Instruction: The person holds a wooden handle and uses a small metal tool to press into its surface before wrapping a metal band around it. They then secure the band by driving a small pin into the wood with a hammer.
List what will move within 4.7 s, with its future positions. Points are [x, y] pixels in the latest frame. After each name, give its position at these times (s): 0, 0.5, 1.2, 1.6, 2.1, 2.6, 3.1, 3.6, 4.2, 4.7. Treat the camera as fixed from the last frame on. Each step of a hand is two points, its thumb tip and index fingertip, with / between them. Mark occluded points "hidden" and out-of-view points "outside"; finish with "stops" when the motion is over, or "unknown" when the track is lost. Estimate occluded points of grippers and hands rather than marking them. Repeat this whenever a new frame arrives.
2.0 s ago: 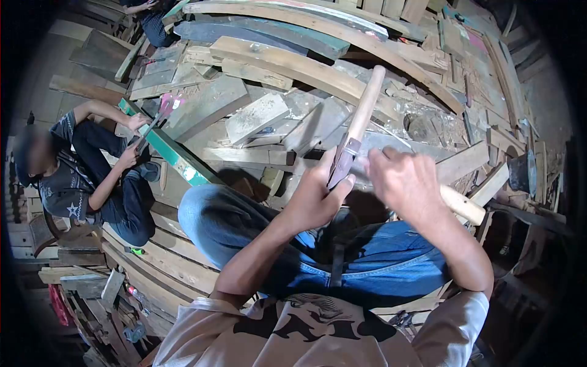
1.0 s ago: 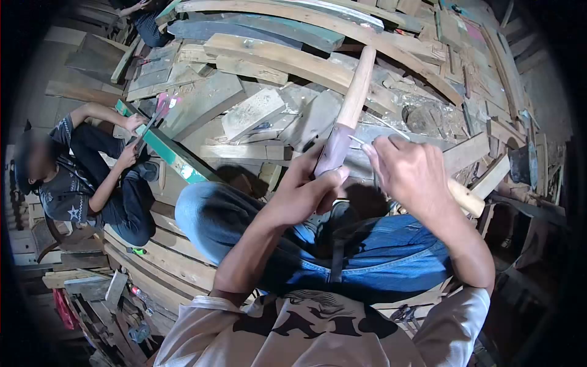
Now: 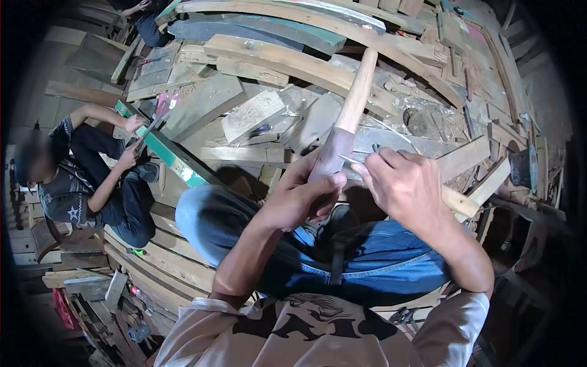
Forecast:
wooden handle with grey-purple band: [347, 126] [347, 129] [350, 129] [352, 130] [355, 132] [355, 133] [359, 136] [359, 134] stops
metal blade tool with wooden grip: [350, 161] [349, 164] [349, 166] [352, 166] [354, 168] [355, 169] [351, 176] [355, 168] [353, 166] [357, 153]
left hand: [345, 172]/[348, 158] [343, 178]/[348, 163] [344, 180]/[349, 153] [346, 180]/[350, 156] [348, 181]/[352, 156] stops
right hand: [362, 168]/[375, 161] [359, 173]/[371, 167] [360, 176]/[376, 178] [362, 171]/[379, 176] [363, 176]/[385, 185] [361, 173]/[369, 180] [356, 182]/[369, 192] [361, 172]/[368, 176] [359, 172]/[368, 179] [359, 166]/[367, 174]

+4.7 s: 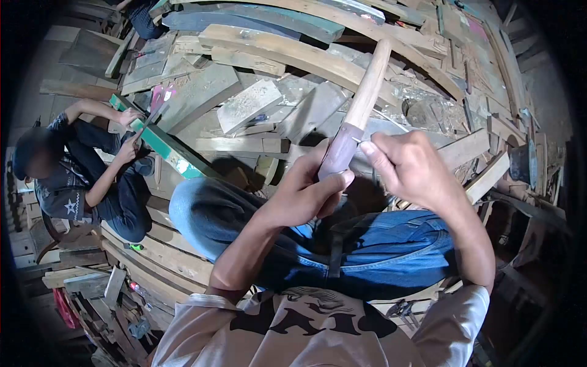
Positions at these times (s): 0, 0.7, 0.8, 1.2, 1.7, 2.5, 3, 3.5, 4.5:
wooden handle with grey-purple band: [355, 122] [355, 124] [355, 123] [353, 122] [352, 119] [352, 119] [292, 77] [291, 120] [336, 128]
metal blade tool with wooden grip: [358, 142] [353, 149] [350, 152] [345, 158] [354, 136] [355, 141] [366, 163] [454, 196] [423, 116]
left hand: [351, 174]/[353, 153] [352, 173]/[352, 157] [351, 169]/[355, 154] [350, 167]/[351, 158] [346, 171]/[350, 162] [347, 169]/[350, 153] [325, 121]/[324, 85] [117, 143]/[302, 82] [342, 146]/[335, 151]
right hand: [360, 156]/[368, 164] [360, 155]/[371, 160] [357, 155]/[368, 161] [353, 163]/[367, 168] [363, 144]/[374, 151] [362, 151]/[374, 154] [350, 179]/[366, 156] [434, 173]/[434, 175] [420, 112]/[420, 118]

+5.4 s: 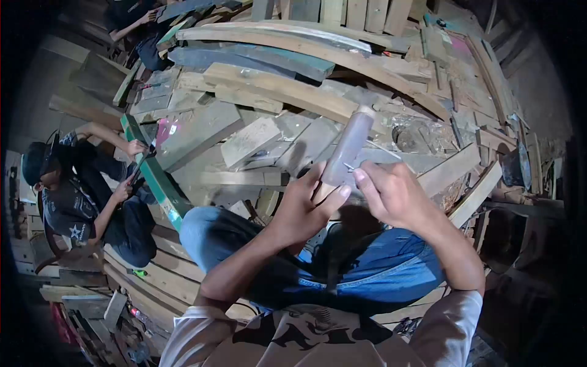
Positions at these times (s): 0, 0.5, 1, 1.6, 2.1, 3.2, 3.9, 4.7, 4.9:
wooden handle with grey-purple band: [338, 168] [340, 152] [342, 150] [331, 154] [335, 172] [333, 153] [273, 100] [316, 96] [288, 124]
metal blade tool with wooden grip: [351, 169] [357, 153] [346, 173] [344, 172] [363, 154] [358, 158] [364, 131] [371, 97] [352, 103]
left hand: [346, 191]/[340, 171] [333, 164]/[336, 169] [329, 164]/[335, 175] [331, 174]/[331, 167] [326, 172]/[340, 155] [322, 156]/[323, 128] [262, 99]/[256, 85] [310, 100]/[304, 67] [282, 125]/[287, 102]
right hand: [357, 174]/[365, 179] [370, 162]/[375, 171] [358, 184]/[370, 184] [356, 179]/[366, 182] [363, 163]/[377, 170] [354, 146]/[365, 165] [285, 81]/[293, 95] [368, 79]/[372, 96] [357, 111]/[374, 123]

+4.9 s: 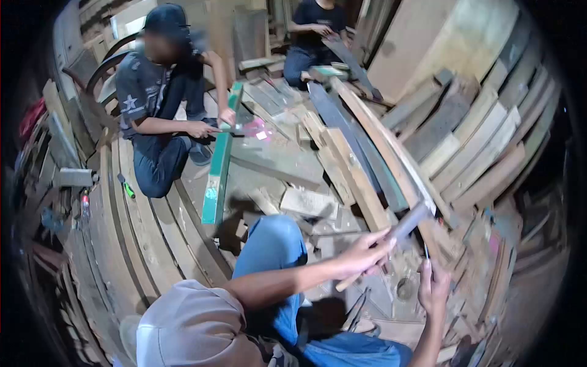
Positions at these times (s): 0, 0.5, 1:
wooden handle with grey-purple band: [393, 239] [389, 267] [386, 277]
metal blade tool with wooden grip: [427, 253] [411, 270] [418, 277]
left hand: [395, 239]/[398, 225] [395, 280]/[402, 262] [388, 282]/[403, 289]
right hand: [427, 259]/[426, 271] [413, 274]/[413, 289] [422, 278]/[422, 292]

